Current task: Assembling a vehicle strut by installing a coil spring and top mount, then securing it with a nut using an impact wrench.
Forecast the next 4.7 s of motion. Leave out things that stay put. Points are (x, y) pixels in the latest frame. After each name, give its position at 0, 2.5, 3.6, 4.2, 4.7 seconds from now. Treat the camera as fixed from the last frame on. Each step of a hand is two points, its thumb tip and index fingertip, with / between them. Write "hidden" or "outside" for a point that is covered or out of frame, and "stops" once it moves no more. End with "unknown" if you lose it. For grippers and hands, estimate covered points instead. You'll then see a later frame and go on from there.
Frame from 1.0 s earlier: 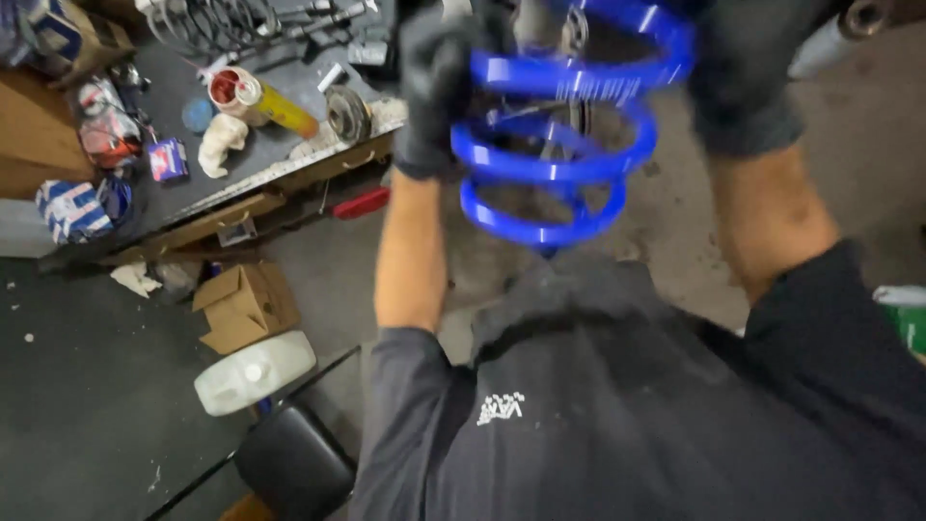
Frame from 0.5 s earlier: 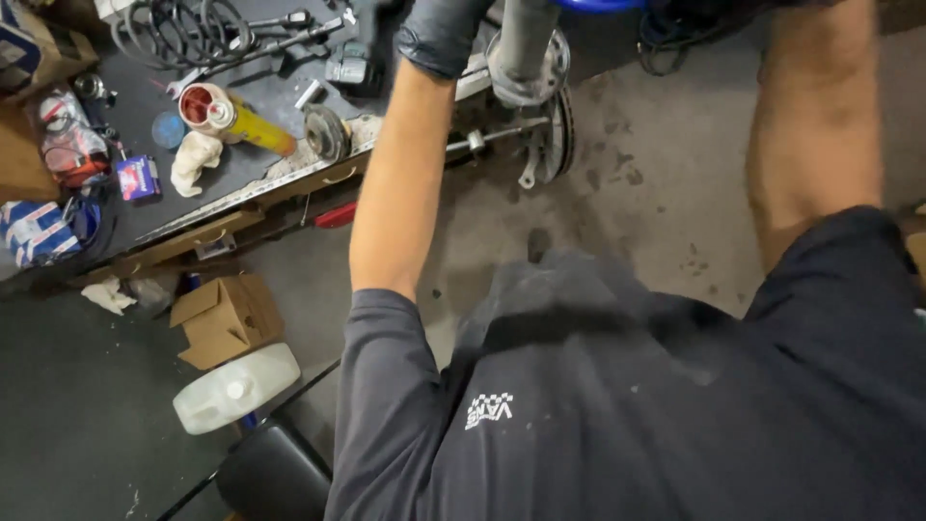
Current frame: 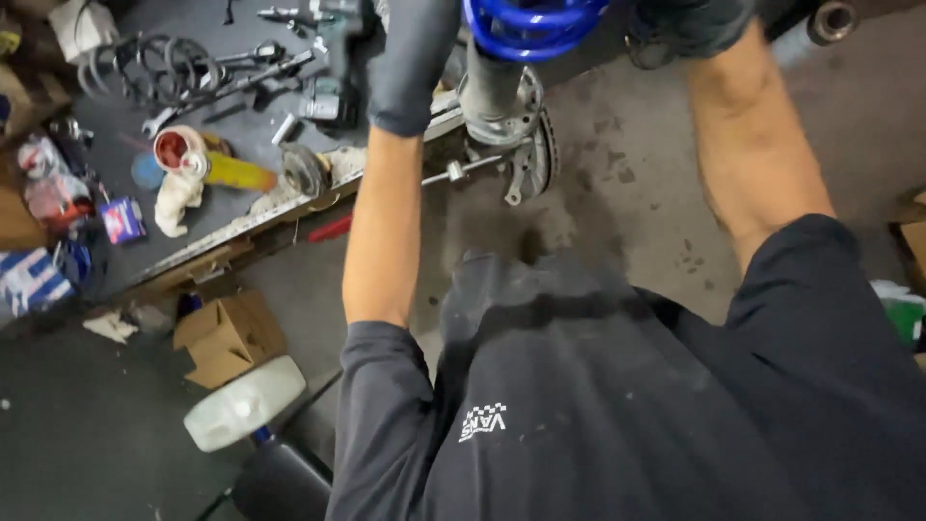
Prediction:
blue coil spring: (535, 25) (511, 82) (494, 72) stops
round metal strut top mount: (302, 171) (302, 171) (312, 165) (270, 130) outside
left hand: outside (464, 80)/(451, 67) (341, 164)/(281, 165) (263, 129)/(249, 113) outside
right hand: (586, 60)/(604, 12) (548, 44)/(543, 47) (341, 147)/(337, 143) (285, 112)/(284, 104) (566, 32)/(571, 6)

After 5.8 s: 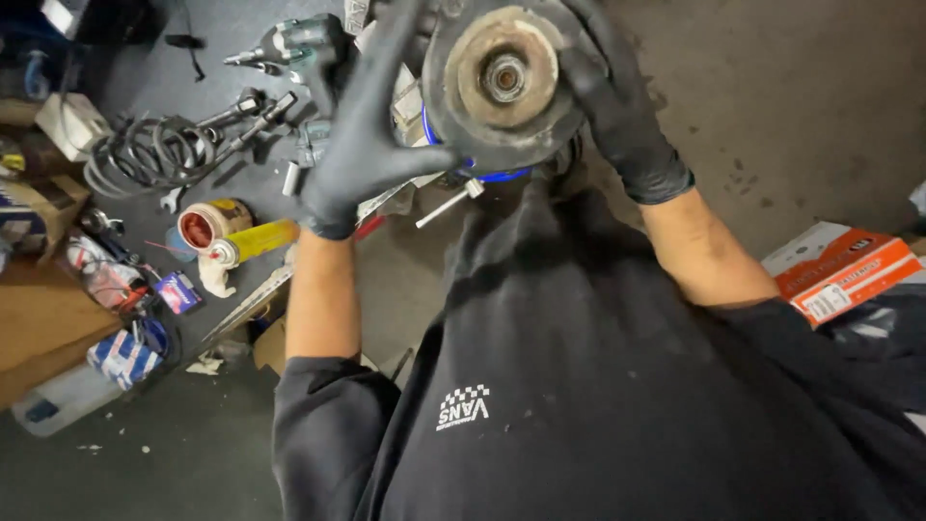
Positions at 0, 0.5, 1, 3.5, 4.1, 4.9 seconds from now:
blue coil spring: (485, 171) (467, 144) (497, 165) (561, 109) (533, 128) (549, 110)
round metal strut top mount: (503, 80) (479, 98) (455, 118) hidden (509, 78) (464, 103)
left hand: (467, 160)/(417, 1) (408, 110)/(433, 57) (427, 106)/(458, 54) (459, 72)/(481, 80) (423, 56)/(450, 16) (341, 177)/(329, 157)

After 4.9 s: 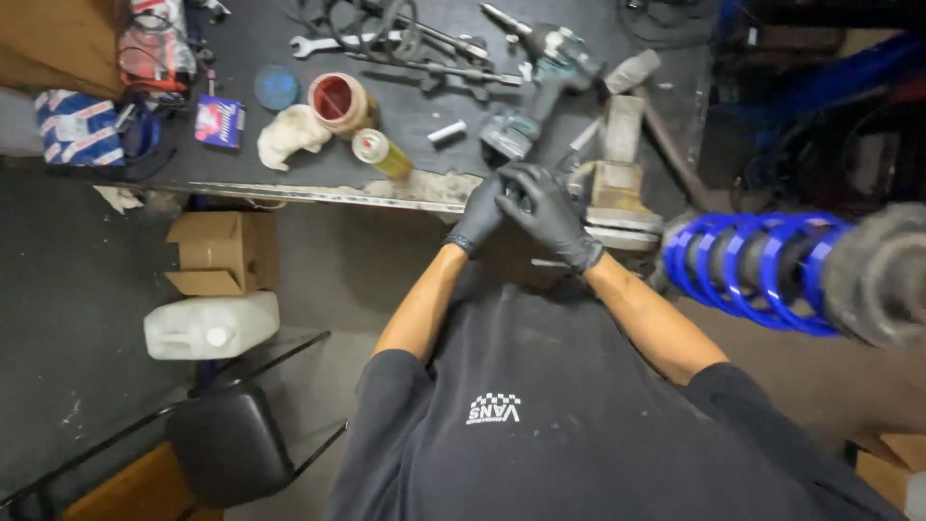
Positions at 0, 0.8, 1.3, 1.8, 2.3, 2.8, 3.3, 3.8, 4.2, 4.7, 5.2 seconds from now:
stained white rag: (291, 136) (291, 136) (291, 136) (291, 136) (286, 140) (259, 83) (279, 99) stops
small metal nut: hidden hidden hidden hidden hidden hidden hidden hidden hidden outside (563, 70)
left hand: (526, 187)/(525, 164) (483, 182)/(481, 171) (507, 196)/(507, 163) (430, 132)/(450, 127) (310, 144)/(288, 129) (262, 105)/(222, 84) (269, 146)/(266, 135) (395, 200)/(398, 211) (427, 183)/(430, 184) (441, 160)/(448, 158) (652, 121)/(677, 103)
right hand: (500, 204)/(500, 176) (459, 177)/(467, 159) (485, 192)/(510, 162) (434, 167)/(437, 130) (441, 146)/(441, 133) (504, 129)/(521, 128) (545, 80)/(565, 90) (493, 94)/(506, 91) (442, 22)/(458, 26) (447, 5)/outside (668, 192)/(703, 189)

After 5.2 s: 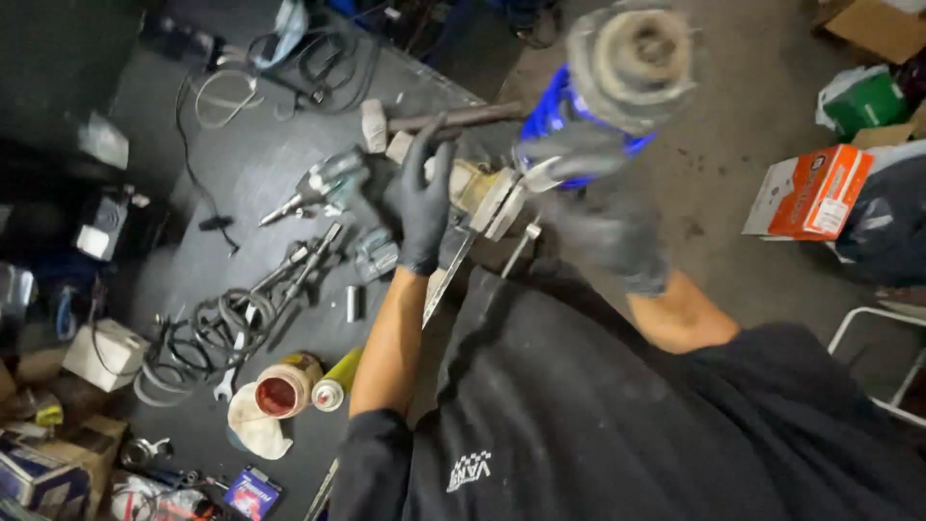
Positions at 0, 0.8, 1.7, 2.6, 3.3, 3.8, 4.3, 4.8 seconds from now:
round metal strut top mount: (634, 61) (712, 80) (727, 79) (745, 73) (734, 79) (733, 78) (734, 80) (728, 87)
small metal nut: (366, 177) (742, 50) (731, 43) (739, 49) (732, 53) (741, 51) (737, 50) (731, 54)
left hand: (449, 143)/(447, 117) (676, 30)/(683, 6) (724, 53)/(728, 34) (729, 55)/(733, 40) (720, 60)/(719, 24) (723, 57)/(726, 33) (717, 60)/(721, 48) (706, 63)/(714, 52)
right hand: (509, 191)/(522, 169) (747, 49)/(725, 31) (729, 56)/(737, 30) (729, 65)/(753, 33) (792, 21)/(750, 44) (744, 60)/(745, 35) (741, 60)/(740, 36) (727, 63)/(730, 17)

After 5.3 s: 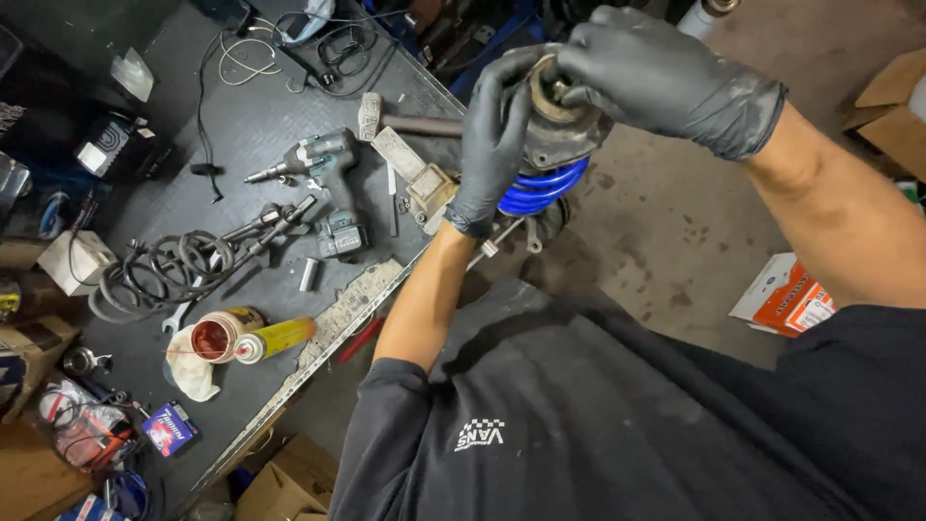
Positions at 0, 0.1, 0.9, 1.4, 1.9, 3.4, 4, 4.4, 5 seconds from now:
right hand: (588, 92)/(573, 72) (593, 87)/(575, 70) (545, 105)/(587, 55) (544, 90)/(570, 55) (568, 105)/(556, 98) (572, 98)/(554, 86) (555, 94)/(574, 78) (571, 99)/(557, 86) (551, 96)/(587, 83)

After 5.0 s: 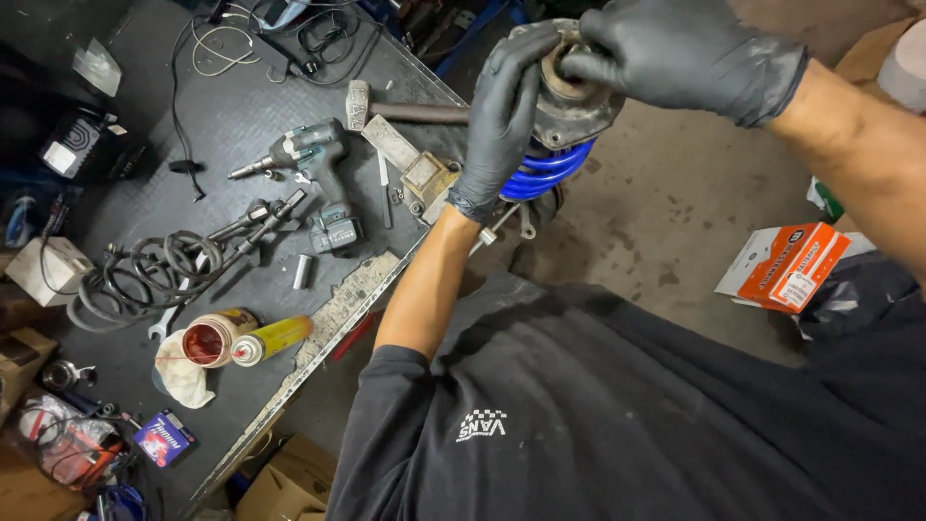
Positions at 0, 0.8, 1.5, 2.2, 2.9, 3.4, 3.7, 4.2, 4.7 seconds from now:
right hand: (562, 71)/(596, 57) (561, 78)/(569, 58) (556, 55)/(596, 59) (572, 81)/(579, 58) (573, 75)/(559, 59) (562, 73)/(576, 52) (569, 75)/(562, 56) (591, 78)/(550, 60) (574, 77)/(581, 58)

